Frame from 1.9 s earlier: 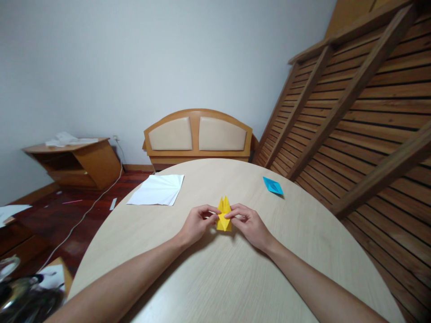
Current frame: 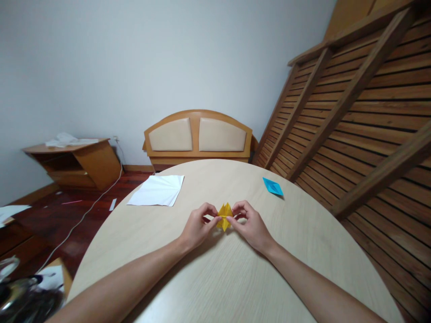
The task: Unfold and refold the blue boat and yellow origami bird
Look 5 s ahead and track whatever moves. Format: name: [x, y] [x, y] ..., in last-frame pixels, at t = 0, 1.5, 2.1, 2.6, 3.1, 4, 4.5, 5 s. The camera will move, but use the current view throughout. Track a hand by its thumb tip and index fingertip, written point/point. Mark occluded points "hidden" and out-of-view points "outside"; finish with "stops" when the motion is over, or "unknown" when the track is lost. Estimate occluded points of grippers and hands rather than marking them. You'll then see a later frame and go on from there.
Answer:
left hand: [223, 216]/[218, 215] [221, 219]/[227, 215] [220, 220]/[226, 212] [217, 217]/[225, 212] [219, 218]/[226, 212] [223, 216]/[224, 216] stops
right hand: [226, 216]/[232, 212] [230, 216]/[227, 216] [227, 218]/[227, 215] [231, 217]/[225, 214] [230, 218]/[225, 216] [226, 215]/[225, 216] [226, 215]/[228, 222] [225, 216]/[224, 218]

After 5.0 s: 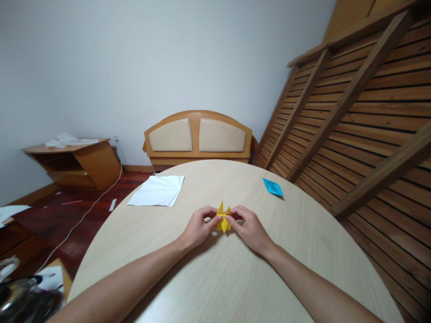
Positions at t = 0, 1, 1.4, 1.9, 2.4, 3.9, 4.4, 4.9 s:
right hand: [225, 216]/[224, 219] [225, 222]/[226, 228] [225, 217]/[224, 220] [228, 213]/[225, 215] stops

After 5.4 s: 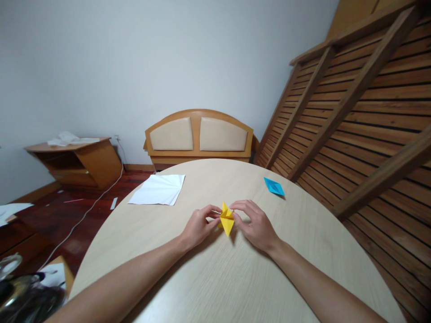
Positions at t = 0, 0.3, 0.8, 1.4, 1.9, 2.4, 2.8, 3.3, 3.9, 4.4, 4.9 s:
right hand: [235, 214]/[228, 211] [237, 212]/[233, 213] [239, 212]/[232, 211] [238, 215]/[235, 213] [238, 216]/[232, 209] [238, 217]/[235, 218] [236, 216]/[233, 216] [237, 216]/[236, 218] [236, 217]/[234, 217] [234, 218]/[234, 218] [232, 218]/[229, 211]

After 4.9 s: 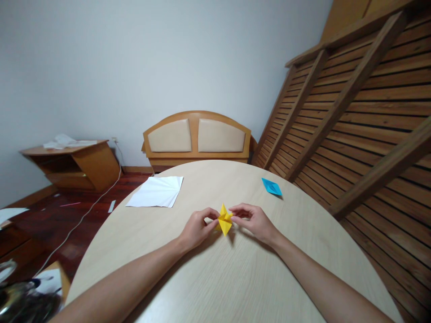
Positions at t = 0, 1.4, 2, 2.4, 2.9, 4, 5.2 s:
left hand: [218, 220]/[221, 220] [221, 221]/[225, 213] [221, 224]/[228, 213] [220, 224]/[227, 211] [221, 224]/[228, 213] [222, 224]/[227, 221] [223, 223]/[222, 221]

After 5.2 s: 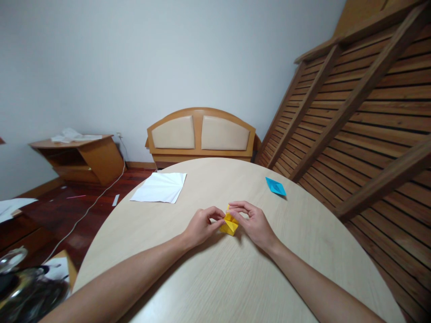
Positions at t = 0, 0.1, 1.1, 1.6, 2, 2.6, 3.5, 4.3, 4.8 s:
yellow origami bird: [229, 223] [228, 221] [227, 215] [225, 218] [225, 220] [226, 220] [228, 217] [227, 217] [262, 187]
left hand: [226, 221]/[225, 218] [225, 219]/[225, 218] [226, 216]/[226, 212] [223, 217]/[222, 219] [224, 217]/[223, 222] [223, 216]/[221, 221] [221, 217]/[224, 211] [220, 217]/[223, 207] [222, 224]/[224, 212]
right hand: [229, 210]/[228, 205] [232, 207]/[229, 203] [231, 216]/[228, 211] [227, 217]/[226, 216] [228, 219]/[228, 222] [228, 219]/[230, 222] [234, 215]/[230, 214] [234, 219]/[230, 210] [264, 193]/[269, 185]

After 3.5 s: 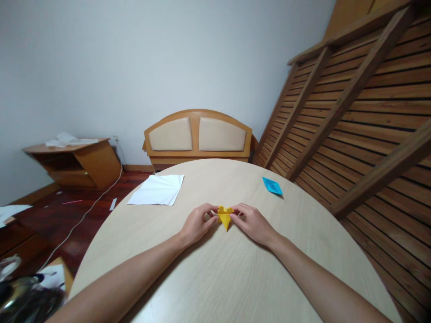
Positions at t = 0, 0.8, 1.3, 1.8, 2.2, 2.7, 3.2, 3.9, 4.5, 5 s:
yellow origami bird: [225, 217] [224, 217] [258, 187] [284, 197] stops
creased white paper sheet: [158, 190] [158, 190] [158, 190] [158, 190] [158, 190] [158, 190] [158, 190] [156, 190] [192, 198] [206, 218]
left hand: [218, 218]/[221, 212] [218, 217]/[220, 208] [219, 224]/[221, 212] [219, 224]/[221, 212] [219, 225]/[221, 213] [219, 224]/[222, 216] [219, 226]/[223, 218] [200, 206]/[199, 200] [221, 228]/[218, 221] [210, 217]/[211, 201]
right hand: [231, 215]/[227, 214] [231, 219]/[228, 210] [260, 192]/[265, 185] [287, 200]/[292, 190] [285, 201]/[293, 192] [290, 195]/[293, 189] [226, 228]/[223, 212] [228, 227]/[223, 212] [228, 223]/[227, 204] [229, 233]/[225, 212]

